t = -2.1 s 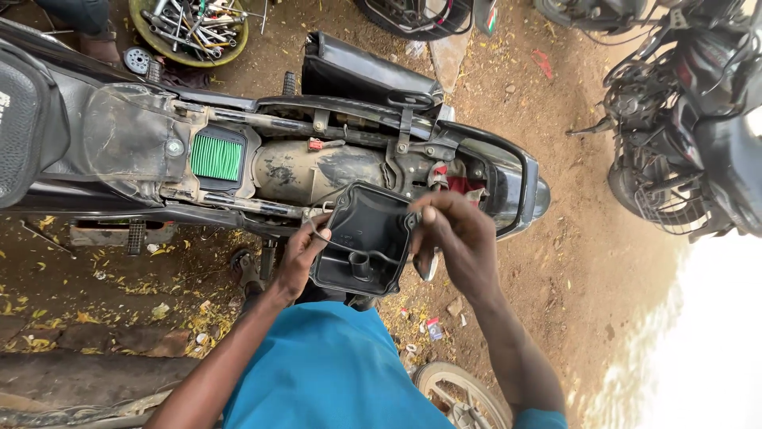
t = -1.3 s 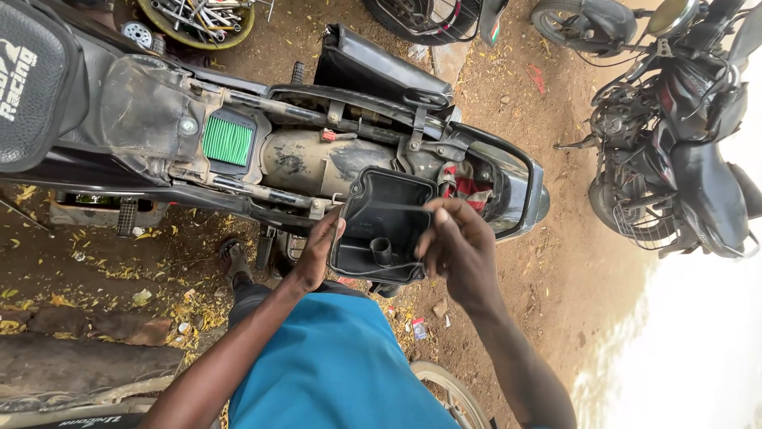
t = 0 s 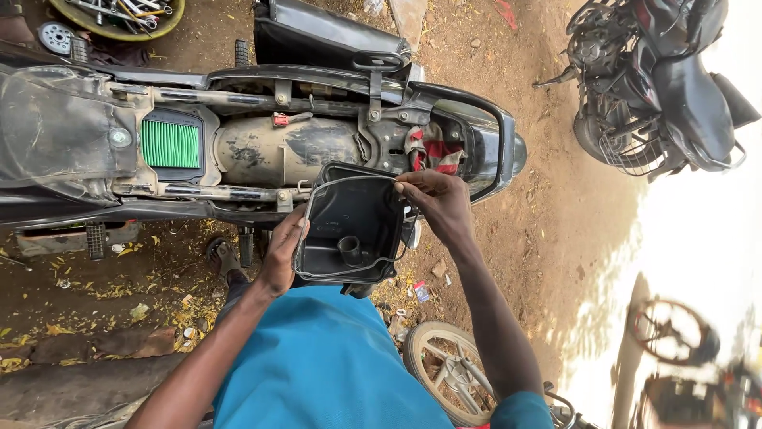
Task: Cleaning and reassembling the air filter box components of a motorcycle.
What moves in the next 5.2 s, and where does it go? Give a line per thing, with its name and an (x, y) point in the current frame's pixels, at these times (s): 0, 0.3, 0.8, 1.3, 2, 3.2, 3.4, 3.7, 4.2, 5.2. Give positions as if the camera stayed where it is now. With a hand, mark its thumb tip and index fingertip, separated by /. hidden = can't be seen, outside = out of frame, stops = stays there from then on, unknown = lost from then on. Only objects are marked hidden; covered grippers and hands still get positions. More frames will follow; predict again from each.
black plastic air filter cover: (351, 225) (351, 226) (351, 223) (349, 224) (343, 220) (339, 215) (337, 212) (334, 207) stops
thin rubber gasket loop: (349, 228) (350, 227) (349, 223) (349, 224) (343, 219) (339, 215) (338, 212) (334, 208) stops
left hand: (304, 222)/(320, 204) (304, 222)/(320, 203) (304, 222)/(319, 204) (301, 223)/(316, 202) (294, 219)/(311, 199) (287, 219)/(301, 196) (285, 216)/(300, 194) (282, 212)/(297, 190) stops
right hand: (397, 188)/(401, 180) (397, 189)/(402, 182) (397, 178)/(395, 179) (395, 171)/(393, 163) (403, 202)/(401, 192) (397, 208)/(401, 196) (401, 220)/(403, 208) (390, 256)/(389, 243) (384, 256)/(379, 248) (385, 245)/(390, 232)

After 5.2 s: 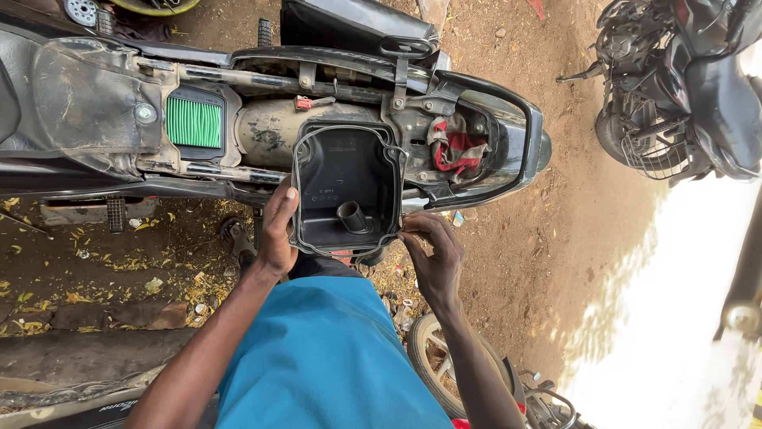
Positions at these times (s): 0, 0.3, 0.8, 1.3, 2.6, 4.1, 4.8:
left hand: (291, 190)/(310, 170) (292, 191)/(309, 169) (291, 189)/(309, 167) (295, 187)/(313, 168) (301, 187)/(317, 166) (307, 195)/(319, 171) (303, 196)/(318, 173)
right hand: (399, 234)/(405, 221) (396, 233)/(404, 221) (396, 237)/(392, 226) (415, 226)/(425, 204) (339, 255)/(345, 251) (408, 192)/(413, 188) (419, 154)/(418, 146)

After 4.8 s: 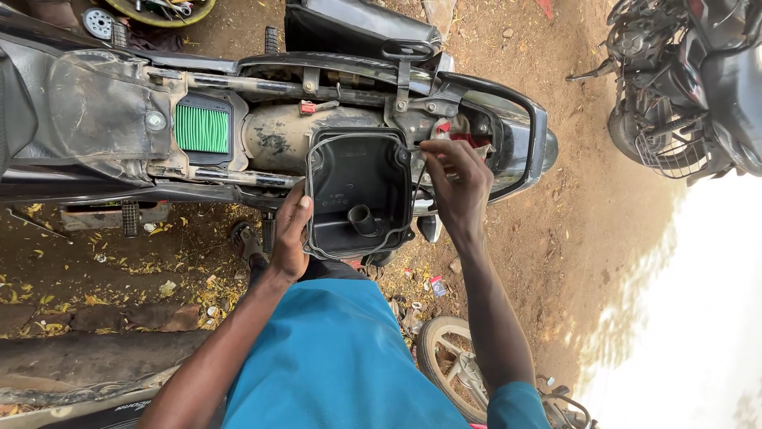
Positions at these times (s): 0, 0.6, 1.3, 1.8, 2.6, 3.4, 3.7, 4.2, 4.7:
black plastic air filter cover: (360, 194) (354, 189) (368, 205) (364, 208) (365, 201) (368, 210) (365, 208) stops
thin rubber gasket loop: (363, 195) (367, 204) (367, 212) (346, 213) (356, 207) stops
left hand: (307, 198)/(322, 175) (305, 194)/(318, 171) (321, 207)/(337, 185) (317, 207)/(334, 188) (320, 200)/(338, 182) (321, 208)/(337, 189) (319, 208)/(335, 188) (318, 207)/(333, 184) (314, 208)/(327, 182)
right hand: (421, 155)/(421, 146) (450, 210)/(448, 207) (391, 210)/(379, 202) (366, 135)/(352, 124) (382, 185)/(391, 177) (407, 153)/(407, 146) (423, 155)/(423, 146) (393, 186)/(414, 178) (406, 180)/(415, 174)

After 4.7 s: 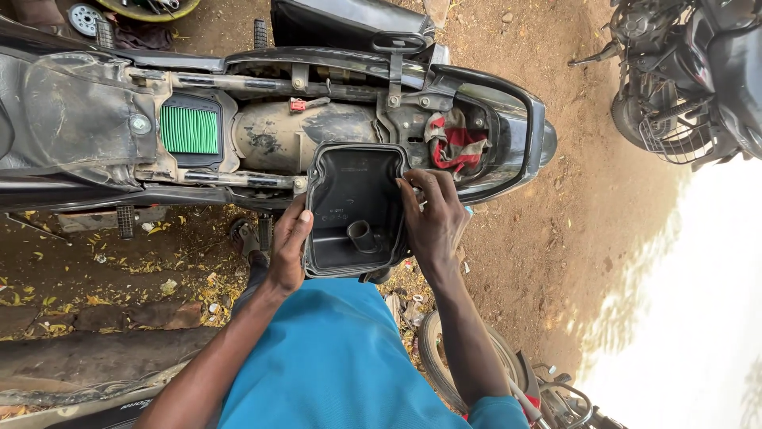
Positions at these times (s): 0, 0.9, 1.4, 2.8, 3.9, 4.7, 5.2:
black plastic air filter cover: (356, 211) (351, 206) (340, 202) (321, 181) (336, 182) stops
thin rubber gasket loop: (355, 211) (350, 207) (340, 203) (321, 182) (336, 183) stops
left hand: (307, 213)/(320, 184) (300, 211)/(315, 185) (286, 211)/(299, 185) (262, 196)/(282, 173) (279, 189)/(296, 166) (314, 252)/(274, 206) (312, 258)/(275, 212)
right hand: (400, 181)/(409, 175) (396, 195)/(408, 177) (396, 191)/(401, 177) (382, 232)/(392, 199) (392, 203)/(384, 179) (386, 206)/(371, 190) (390, 205)/(374, 189)

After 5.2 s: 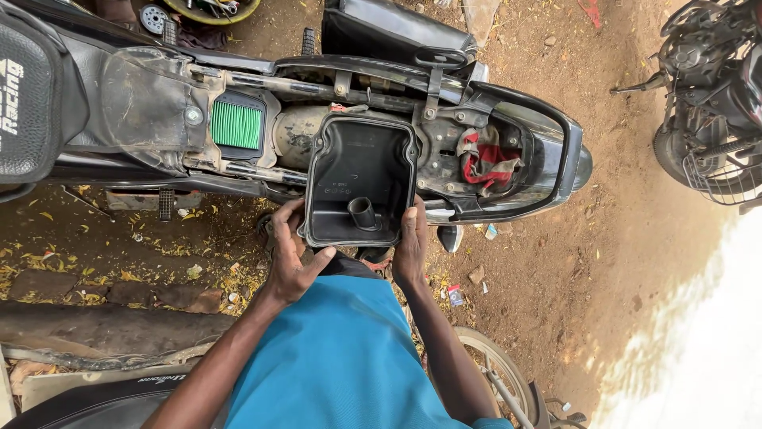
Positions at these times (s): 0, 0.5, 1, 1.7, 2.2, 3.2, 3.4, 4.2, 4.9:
black plastic air filter cover: (362, 182) (367, 184) (366, 185) (366, 185) (364, 184) (348, 199) (349, 199) (395, 206) (396, 222)
thin rubber gasket loop: (362, 184) (367, 186) (366, 186) (366, 187) (364, 185) (348, 199) (349, 199) (395, 206) (396, 222)
left hand: (332, 249)/(303, 201) (323, 249)/(307, 210) (316, 253)/(307, 217) (314, 241)/(309, 217) (311, 237)/(309, 218) (317, 158)/(317, 137) (317, 161)/(317, 139) (362, 172)/(353, 149) (360, 184)/(357, 172)
right hand: (413, 207)/(398, 190) (418, 212)/(404, 193) (416, 213)/(401, 194) (415, 214)/(405, 194) (412, 212)/(400, 194) (401, 224)/(387, 205) (400, 223)/(389, 205) (436, 208)/(422, 186) (429, 209)/(418, 187)

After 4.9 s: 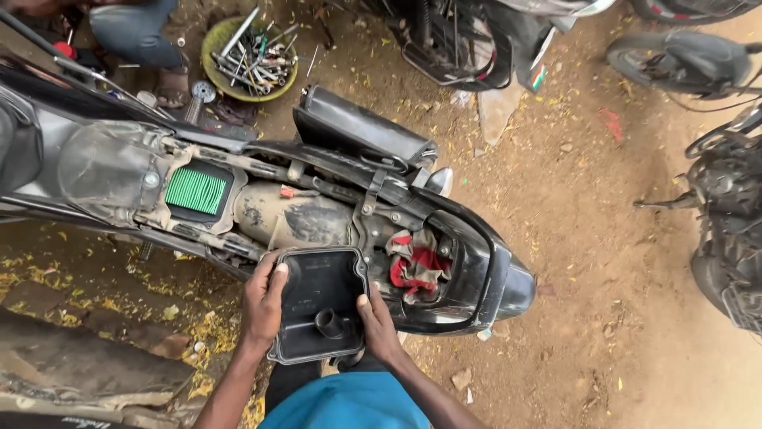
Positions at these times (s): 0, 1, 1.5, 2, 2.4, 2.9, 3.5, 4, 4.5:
black plastic air filter cover: (319, 305) (332, 283) (336, 291) (334, 297) (328, 306) (318, 317) (318, 317) (326, 328) (331, 332)
thin rubber gasket loop: (319, 305) (332, 283) (336, 291) (334, 297) (328, 306) (318, 317) (318, 317) (326, 328) (331, 332)
left hand: (281, 263)/(288, 250) (308, 247)/(316, 234) (311, 250)/(319, 241) (305, 269)/(312, 251) (292, 290)/(301, 273) (299, 291)/(310, 279) (299, 301)/(305, 285) (306, 304)/(311, 288) (309, 308)/(315, 289)
right hand: (359, 297)/(360, 272) (380, 265)/(383, 247) (380, 259)/(379, 251) (382, 263)/(371, 257) (378, 274)/(365, 266) (310, 286)/(319, 253) (316, 280)/(326, 261) (324, 292)/(337, 269) (318, 298)/(333, 275)

